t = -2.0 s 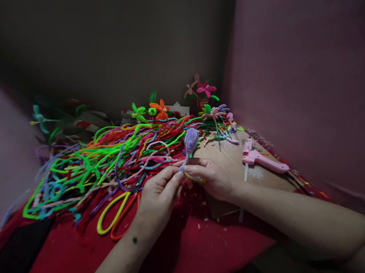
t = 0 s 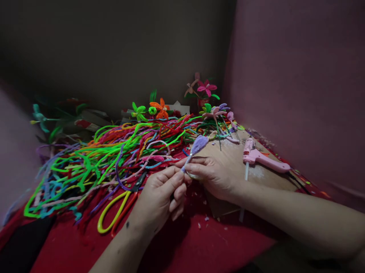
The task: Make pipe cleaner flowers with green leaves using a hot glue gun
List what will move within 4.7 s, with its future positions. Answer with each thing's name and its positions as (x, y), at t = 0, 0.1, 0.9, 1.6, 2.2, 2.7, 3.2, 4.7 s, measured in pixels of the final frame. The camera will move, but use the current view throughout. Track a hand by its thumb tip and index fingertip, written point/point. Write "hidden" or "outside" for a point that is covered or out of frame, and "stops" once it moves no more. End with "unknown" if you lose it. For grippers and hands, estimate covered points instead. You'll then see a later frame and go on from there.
lavender pipe cleaner flower: (196, 148) (197, 147) (198, 147) (198, 145) (196, 143) stops
left hand: (188, 172)/(189, 181) (188, 174)/(189, 185) (192, 176)/(191, 180) (186, 174)/(191, 172) (185, 171)/(188, 176) (188, 174)/(191, 174) (183, 174)/(189, 172) (183, 173)/(187, 175)
right hand: (186, 167)/(177, 166) (186, 168)/(178, 167) (187, 167)/(185, 173) (186, 165)/(183, 168) (187, 168)/(185, 163) (186, 167)/(184, 164) (185, 167)/(182, 168) (185, 165)/(177, 169)

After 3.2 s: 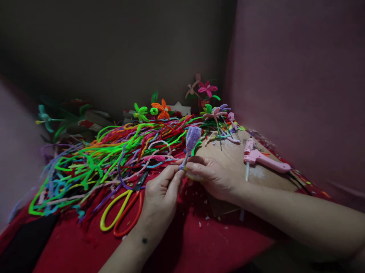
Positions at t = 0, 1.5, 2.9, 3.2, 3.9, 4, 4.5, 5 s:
lavender pipe cleaner flower: (192, 142) (194, 142) (199, 146) (200, 144) (195, 140) (196, 141) (193, 141) (198, 143)
left hand: (184, 174)/(189, 171) (184, 172)/(187, 174) (193, 174)/(193, 172) (192, 174)/(190, 178) (186, 169)/(187, 176) (186, 170)/(186, 176) (185, 172)/(188, 178) (187, 175)/(186, 172)
right hand: (186, 166)/(183, 168) (186, 165)/(179, 168) (187, 164)/(181, 168) (187, 164)/(180, 168) (188, 164)/(183, 165) (189, 166)/(185, 165) (187, 167)/(176, 165) (186, 167)/(186, 167)

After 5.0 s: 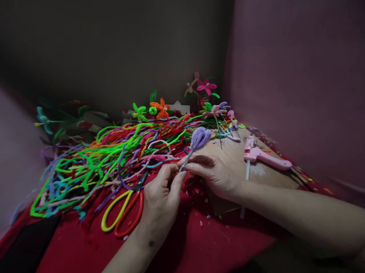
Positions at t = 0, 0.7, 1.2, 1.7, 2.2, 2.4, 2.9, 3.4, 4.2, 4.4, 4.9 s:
left hand: (187, 174)/(186, 171) (191, 175)/(191, 174) (183, 176)/(188, 173) (187, 171)/(187, 178) (190, 173)/(193, 179) (189, 175)/(189, 170) (185, 174)/(187, 177) (189, 171)/(186, 180) (190, 174)/(191, 179) (191, 177)/(191, 178) (186, 171)/(184, 180)
right hand: (186, 167)/(186, 166) (187, 165)/(180, 164) (185, 166)/(181, 170) (185, 167)/(176, 166) (186, 167)/(178, 165) (185, 167)/(180, 168) (184, 166)/(181, 173) (185, 168)/(185, 173) (186, 166)/(180, 166) (186, 166)/(180, 165) (185, 167)/(176, 167)

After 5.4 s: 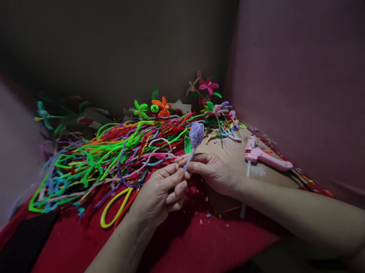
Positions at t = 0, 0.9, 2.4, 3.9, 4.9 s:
right hand: (188, 166)/(178, 161) (186, 165)/(179, 166) (187, 166)/(180, 166) (187, 168)/(177, 163) (188, 166)/(185, 169)

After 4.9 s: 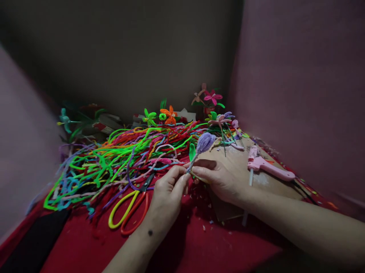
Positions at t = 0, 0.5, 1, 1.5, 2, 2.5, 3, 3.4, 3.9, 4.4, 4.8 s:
left hand: (190, 175)/(191, 181) (191, 174)/(192, 181) (189, 177)/(194, 175) (191, 172)/(192, 177) (194, 176)/(194, 186) (192, 177)/(195, 184) (195, 177)/(197, 187) (196, 177)/(197, 174) (192, 174)/(195, 177) (191, 172)/(191, 179) (194, 175)/(194, 182)
right hand: (193, 171)/(190, 174) (192, 172)/(184, 168) (192, 170)/(185, 170) (192, 170)/(183, 167) (194, 171)/(186, 168) (192, 173)/(185, 167) (195, 173)/(186, 168) (194, 170)/(192, 169) (194, 168)/(186, 166) stops

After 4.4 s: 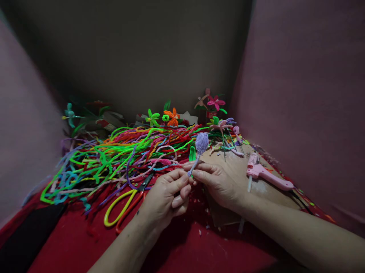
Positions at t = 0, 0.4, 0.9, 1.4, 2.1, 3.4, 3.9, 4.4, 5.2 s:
lavender pipe cleaner flower: (201, 147) (203, 149) (204, 151) (206, 150) (213, 153) (209, 149) (206, 149) (207, 150) (211, 149)
left hand: (191, 175)/(191, 182) (194, 178)/(193, 184) (187, 179)/(193, 177) (195, 177)/(194, 184) (195, 182)/(199, 177) (190, 180)/(191, 174) (190, 178)/(193, 180) (193, 178)/(193, 186) (196, 181)/(197, 179)
right hand: (192, 173)/(184, 166) (193, 172)/(186, 168) (189, 178)/(183, 168) (191, 176)/(182, 171) (193, 176)/(190, 173) (193, 175)/(188, 170) (193, 173)/(187, 175) (192, 175)/(183, 168) (194, 174)/(189, 171)

